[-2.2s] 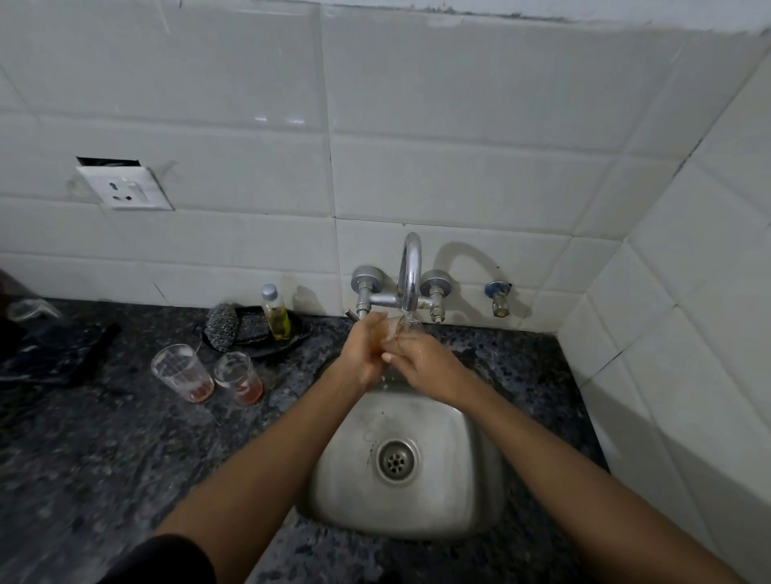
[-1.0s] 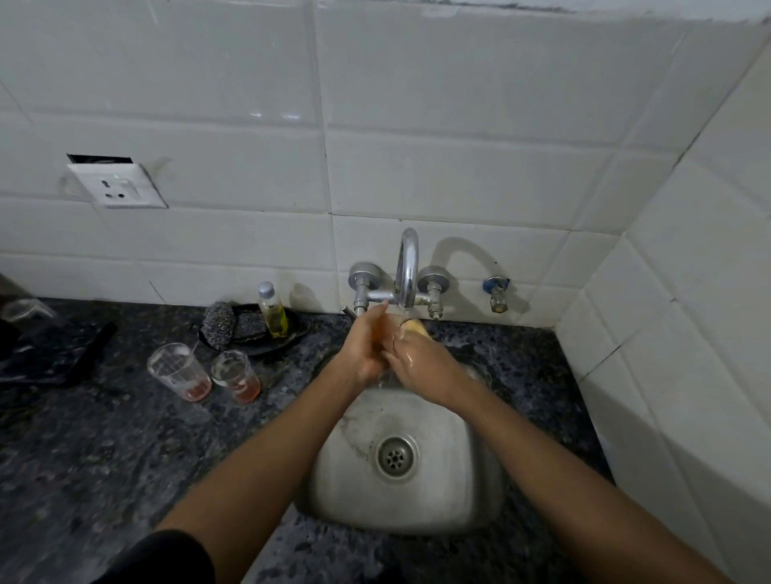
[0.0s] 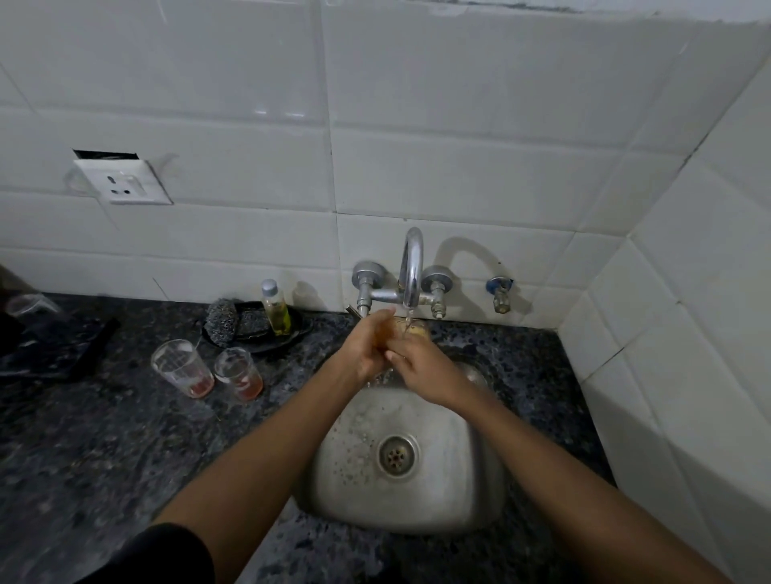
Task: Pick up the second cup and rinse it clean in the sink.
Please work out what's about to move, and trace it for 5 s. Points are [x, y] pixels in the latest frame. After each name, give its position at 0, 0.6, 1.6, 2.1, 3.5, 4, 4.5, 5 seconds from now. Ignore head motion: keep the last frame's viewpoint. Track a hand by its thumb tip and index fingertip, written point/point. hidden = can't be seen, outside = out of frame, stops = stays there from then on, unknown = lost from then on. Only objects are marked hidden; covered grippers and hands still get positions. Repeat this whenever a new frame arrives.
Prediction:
clear glass cup: [400, 331] [400, 334] [389, 340] [399, 348] [398, 341] [402, 347] [398, 345] [402, 355]
left hand: [397, 314]/[408, 326] [397, 316]/[411, 332] [381, 310]/[393, 325] [402, 312]/[410, 326] [400, 311]/[410, 323] [409, 305]/[409, 319] [397, 310]/[396, 305] [408, 317]/[412, 318]
right hand: [386, 352]/[377, 349] [390, 354]/[385, 353] [408, 331]/[405, 310] [402, 345]/[392, 325] [413, 334]/[404, 310] [410, 331]/[409, 314] [396, 347]/[399, 358] [389, 365]/[387, 342]

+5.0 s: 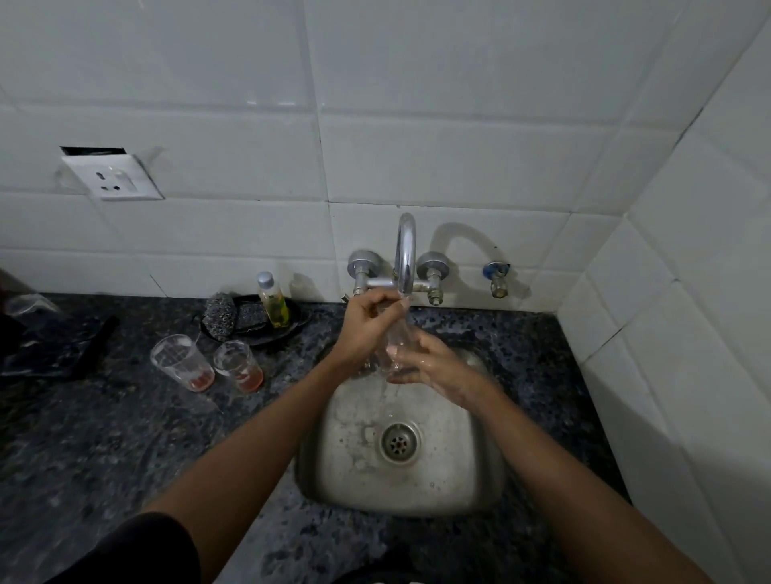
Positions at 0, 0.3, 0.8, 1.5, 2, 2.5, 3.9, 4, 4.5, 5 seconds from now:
left hand: [404, 304]/[407, 305] [390, 354]/[416, 317] [392, 349]/[403, 312] [391, 355]/[403, 322] [399, 348]/[405, 320] [404, 354]/[407, 326] [393, 321]/[412, 329] [390, 326]/[415, 329] [394, 326]/[412, 336] [386, 324]/[410, 329]
right hand: [386, 352]/[384, 330] [397, 361]/[408, 336] [394, 362]/[409, 325] [396, 363]/[411, 325] [392, 355]/[411, 323] [406, 364]/[404, 325] [396, 356]/[401, 356] [386, 353]/[395, 352] [405, 357]/[400, 358] [389, 347]/[393, 341]

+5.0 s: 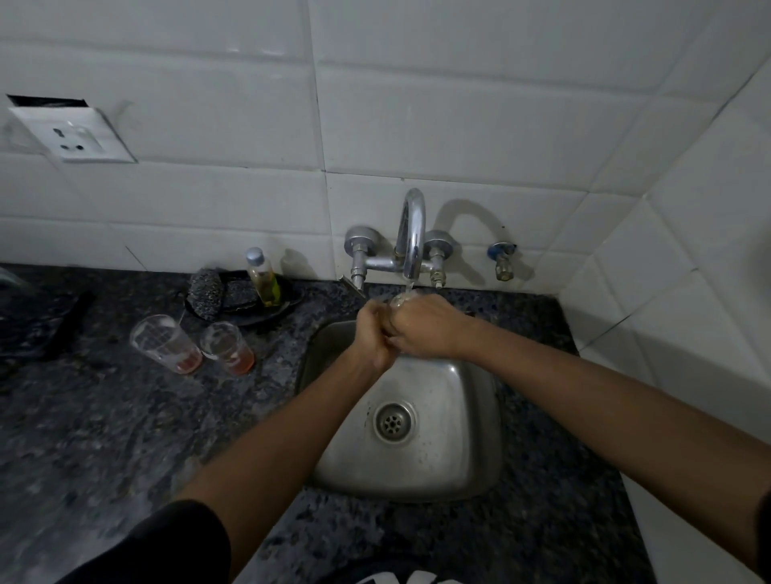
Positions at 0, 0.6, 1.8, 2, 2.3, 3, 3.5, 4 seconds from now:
clear glass cup: [400, 314] [397, 320] [389, 320] [388, 317] [394, 317] [391, 334] [401, 337] [404, 336]
left hand: [385, 307]/[411, 313] [385, 303]/[411, 314] [379, 305]/[409, 309] [374, 310]/[397, 308] [375, 313]/[391, 319] [357, 281]/[358, 281] stops
right hand: [390, 333]/[394, 326] [394, 339]/[393, 329] [381, 339]/[383, 333] [376, 325]/[387, 307] [384, 337]/[408, 294] [383, 341]/[395, 333] [392, 347]/[401, 330] [390, 356]/[403, 318]

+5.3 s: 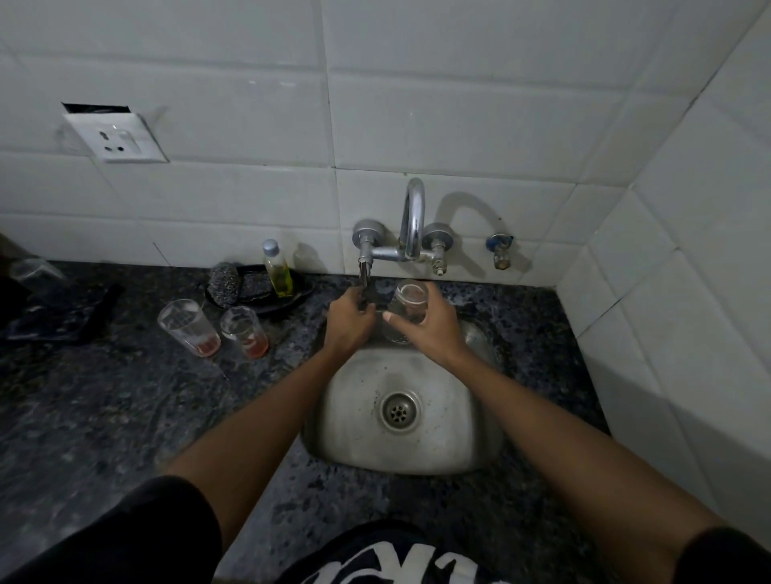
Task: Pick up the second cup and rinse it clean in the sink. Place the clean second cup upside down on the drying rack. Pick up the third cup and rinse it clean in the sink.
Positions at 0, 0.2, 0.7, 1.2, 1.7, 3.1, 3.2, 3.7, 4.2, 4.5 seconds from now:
clear glass cup: [405, 311] [407, 313] [401, 324] [218, 329] [31, 306] [13, 304] stops
clear glass cup: [246, 331] [246, 331] [246, 331] [246, 331] [246, 331] [246, 331] [246, 331] [244, 331] [243, 330] [269, 333]
left hand: [371, 306]/[365, 294] [371, 308]/[365, 296] [363, 324]/[352, 308] [175, 383]/[151, 368] [34, 389]/[7, 380] [26, 374]/[0, 367] [35, 375]/[18, 365] [174, 393]/[166, 378] [209, 397]/[194, 375] [228, 396]/[219, 371]
right hand: [384, 314]/[407, 290] [386, 317]/[409, 293] [380, 332]/[401, 306] [188, 344]/[210, 309] [5, 333]/[25, 297] outside/[27, 286] [9, 311]/[36, 282] [178, 314]/[202, 287] [226, 348]/[236, 312] [250, 348]/[269, 314]

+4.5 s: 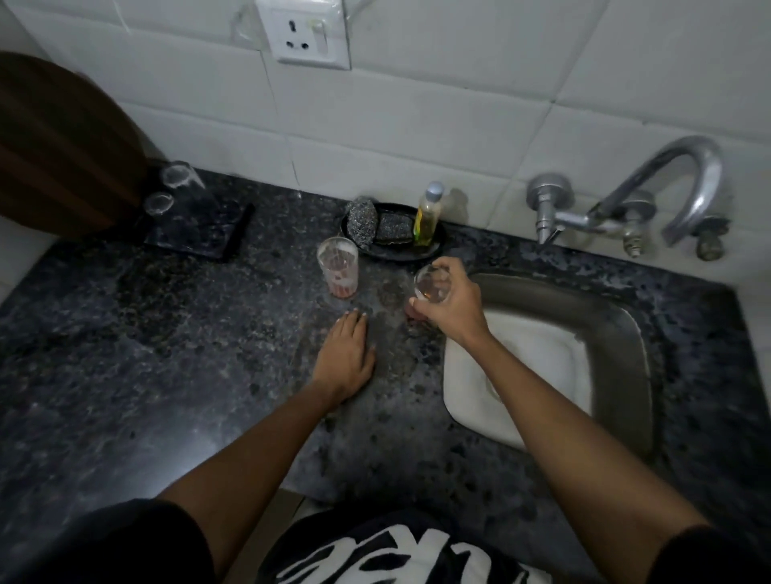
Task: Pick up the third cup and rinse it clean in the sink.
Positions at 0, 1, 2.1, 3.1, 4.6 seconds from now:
clear glass cup: [428, 290] [619, 260] [601, 266] [614, 259] [608, 265]
metal tap lever: [548, 238] [544, 230] [586, 239] stops
left hand: [373, 345]/[360, 316] [546, 227]/[538, 243] [585, 256]/[607, 266] [611, 233]/[624, 254] [610, 245]/[626, 257]
right hand: [412, 304]/[433, 270] [613, 266]/[637, 232] [621, 292]/[633, 268] [618, 273]/[599, 254] [613, 287]/[595, 270]

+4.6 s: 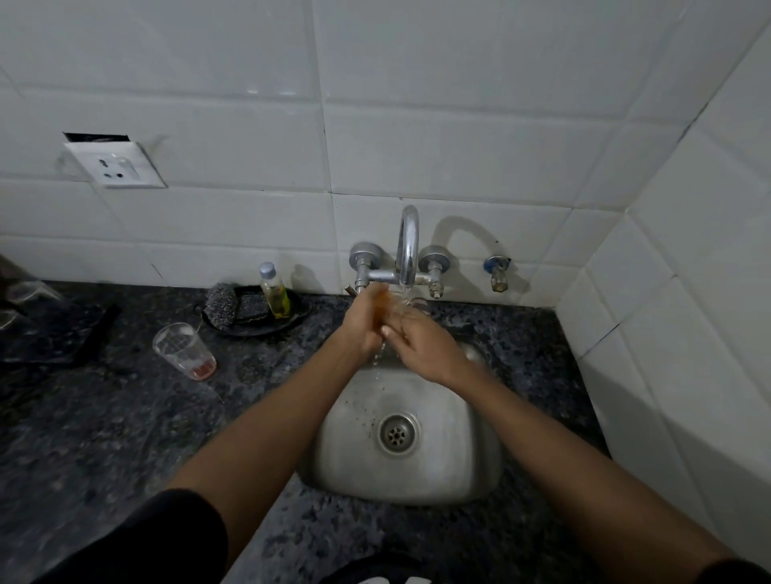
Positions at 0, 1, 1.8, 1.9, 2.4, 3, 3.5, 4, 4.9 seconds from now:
clear glass cup: [395, 308] [397, 308] [380, 320] [380, 319] [386, 324] [394, 323] [387, 319] stops
left hand: [390, 292]/[400, 299] [391, 287]/[404, 297] [379, 293]/[369, 297] [383, 292]/[369, 297] [393, 295]/[384, 292] [394, 281]/[402, 298] [381, 280]/[389, 302] [383, 277]/[388, 305] [384, 274]/[405, 293]
right hand: [382, 326]/[376, 314] [380, 320]/[370, 308] [414, 329]/[407, 329] [412, 336]/[410, 328] [404, 343]/[404, 308] [407, 320]/[394, 299] [402, 316]/[392, 294] [395, 328]/[382, 310] [397, 313]/[393, 290]

